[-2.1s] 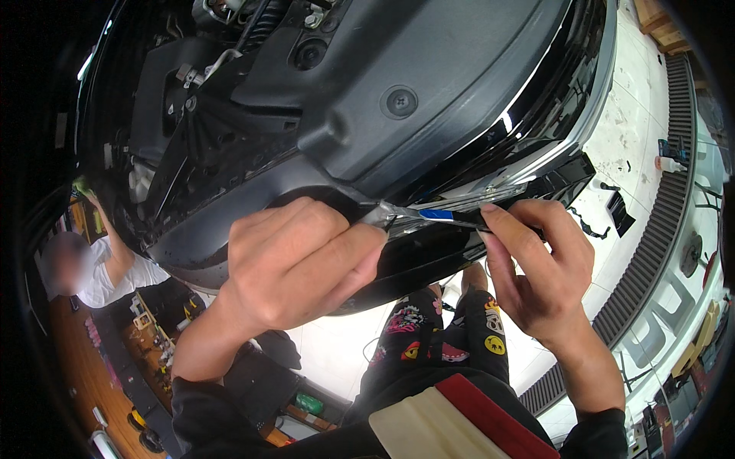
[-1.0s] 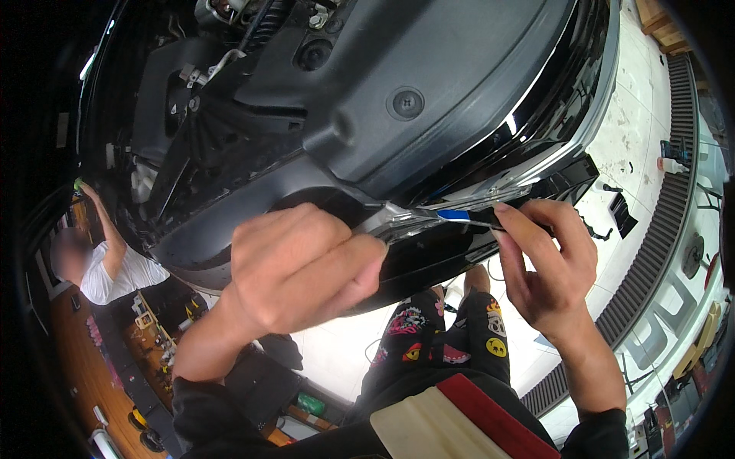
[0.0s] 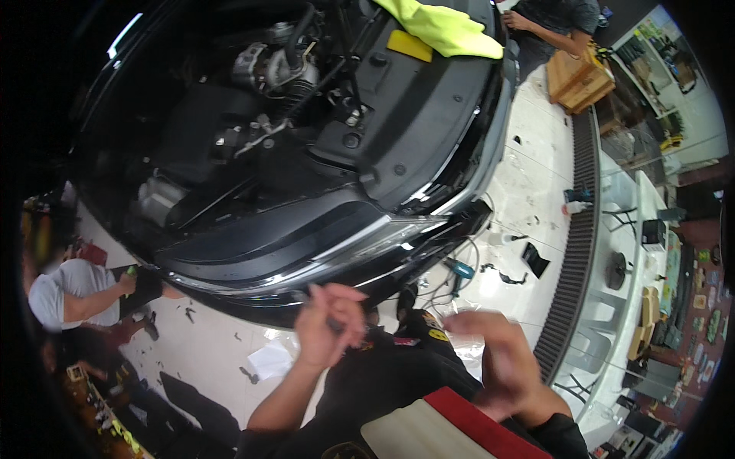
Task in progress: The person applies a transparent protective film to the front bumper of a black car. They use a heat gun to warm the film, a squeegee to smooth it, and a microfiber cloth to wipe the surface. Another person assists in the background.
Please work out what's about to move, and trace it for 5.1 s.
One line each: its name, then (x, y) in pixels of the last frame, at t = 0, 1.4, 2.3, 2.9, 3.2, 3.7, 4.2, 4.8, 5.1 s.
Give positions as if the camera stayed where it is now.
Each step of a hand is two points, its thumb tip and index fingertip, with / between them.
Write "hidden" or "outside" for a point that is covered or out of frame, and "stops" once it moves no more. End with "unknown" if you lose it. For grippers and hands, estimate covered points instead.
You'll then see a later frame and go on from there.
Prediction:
snap-off utility knife with blue tip: (322, 313) (268, 324) (321, 308) (357, 289) (358, 291) (363, 292) (279, 270) stops
white squeegee with red felt edge: (442, 431) (447, 205) (372, 324) (368, 343) (356, 350) (362, 334) (452, 218) (462, 217) (449, 214)
left hand: (308, 286)/(359, 298) (262, 305)/(312, 321) (338, 305)/(363, 308) (381, 289)/(397, 294) (384, 293)/(393, 293) (401, 293)/(400, 281) (245, 239)/(281, 221) (251, 239)/(276, 217) (257, 241)/(281, 219)
right hand: (435, 396)/(455, 345) (451, 216)/(427, 197) (373, 349)/(372, 322) (382, 342)/(384, 319) (378, 341)/(382, 315) (405, 315)/(406, 280) (437, 228)/(425, 210) stops

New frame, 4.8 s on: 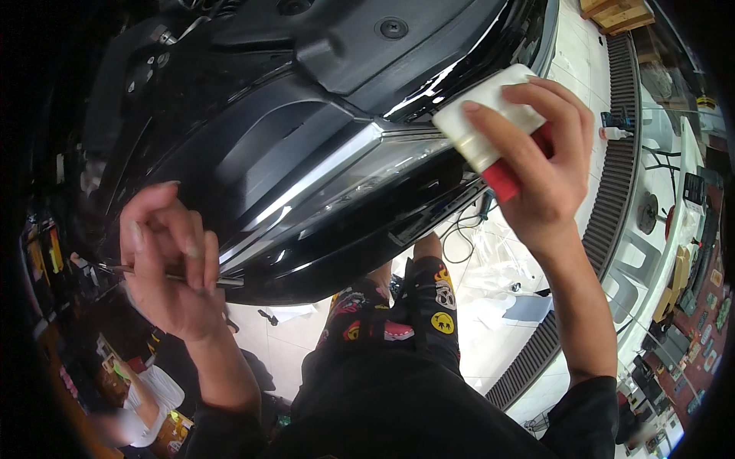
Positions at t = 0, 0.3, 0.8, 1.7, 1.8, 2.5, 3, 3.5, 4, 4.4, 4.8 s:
snap-off utility knife with blue tip: (172, 275) (177, 278) (179, 282) (172, 278) (174, 282) (158, 267) (173, 272) (169, 277) (171, 278) (170, 278) (181, 280)
white squeegee with red felt edge: (500, 129) (483, 126) (507, 133) (514, 149) (532, 182) (475, 228) (489, 228) (480, 174) (432, 211) (457, 187) (440, 200)
left hand: (130, 236)/(163, 180) (137, 237)/(171, 180) (146, 237)/(174, 187) (166, 239)/(185, 206) (164, 244)/(184, 210) (156, 225)/(183, 197) (160, 232)/(184, 202) (168, 237)/(186, 208) (175, 239)/(192, 207) (173, 240)/(190, 210) (180, 229)/(191, 194)
right hand: (485, 146)/(472, 113) (485, 143)/(465, 112) (494, 156)/(484, 118) (497, 170)/(498, 129) (520, 189)/(525, 166) (475, 240)/(448, 209) (485, 216)/(472, 195) (478, 120)/(496, 145) (437, 148)/(457, 177) (466, 126)/(486, 155) (447, 131)/(453, 152)

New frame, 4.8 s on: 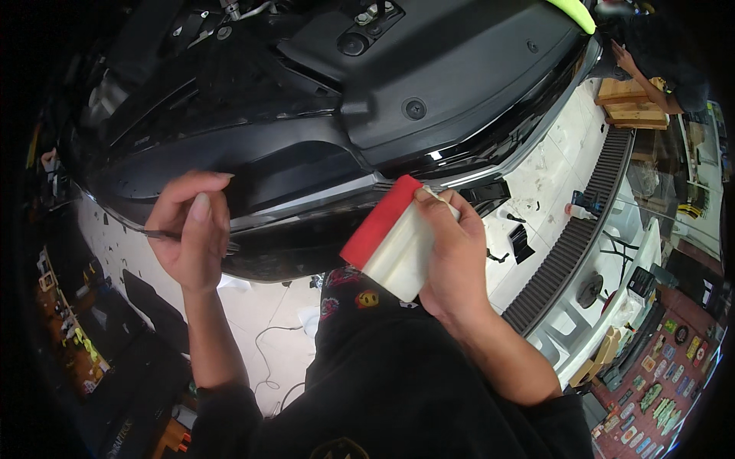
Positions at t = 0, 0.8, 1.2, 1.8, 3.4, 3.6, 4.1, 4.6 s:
snap-off utility knife with blue tip: (187, 240) (191, 243) (330, 280) (142, 254) (157, 223) (160, 225) (157, 217) (158, 215)
white squeegee with red felt edge: (400, 239) (442, 244) (387, 317) (445, 206) (427, 189) (427, 184) (436, 250) (410, 279)
left hand: (199, 197)/(215, 171) (210, 196)/(230, 175) (368, 292)/(362, 290) (103, 222)/(122, 202) (119, 181)/(135, 163) (119, 181)/(140, 141) (113, 167)/(133, 147) (110, 157)/(135, 145)
right hand: (423, 192)/(421, 207) (443, 243)/(445, 223) (377, 320)/(398, 262) (454, 230)/(453, 202) (423, 208)/(410, 178) (435, 195)/(424, 168) (435, 255)/(447, 238) (409, 278)/(409, 266)

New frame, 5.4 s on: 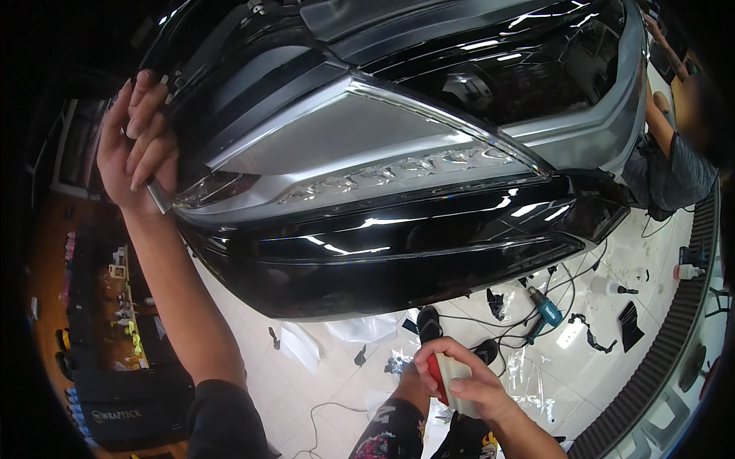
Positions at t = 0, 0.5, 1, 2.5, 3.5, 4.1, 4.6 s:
white squeegee with red felt edge: (451, 382) (435, 381) (406, 374) (482, 154) (450, 196) (560, 144) (506, 77)
left hand: (123, 94)/(142, 79) (126, 94)/(143, 79) (130, 101)/(150, 85) (141, 129)/(157, 128) (137, 127)/(159, 125) (136, 128)/(161, 123) (133, 130)/(155, 127)
right hand: (447, 385)/(417, 355) (439, 375)/(398, 347) (420, 367)/(412, 346) (485, 78)/(494, 111) (488, 118)/(490, 156) (539, 170)/(536, 105) (511, 156)/(450, 83)

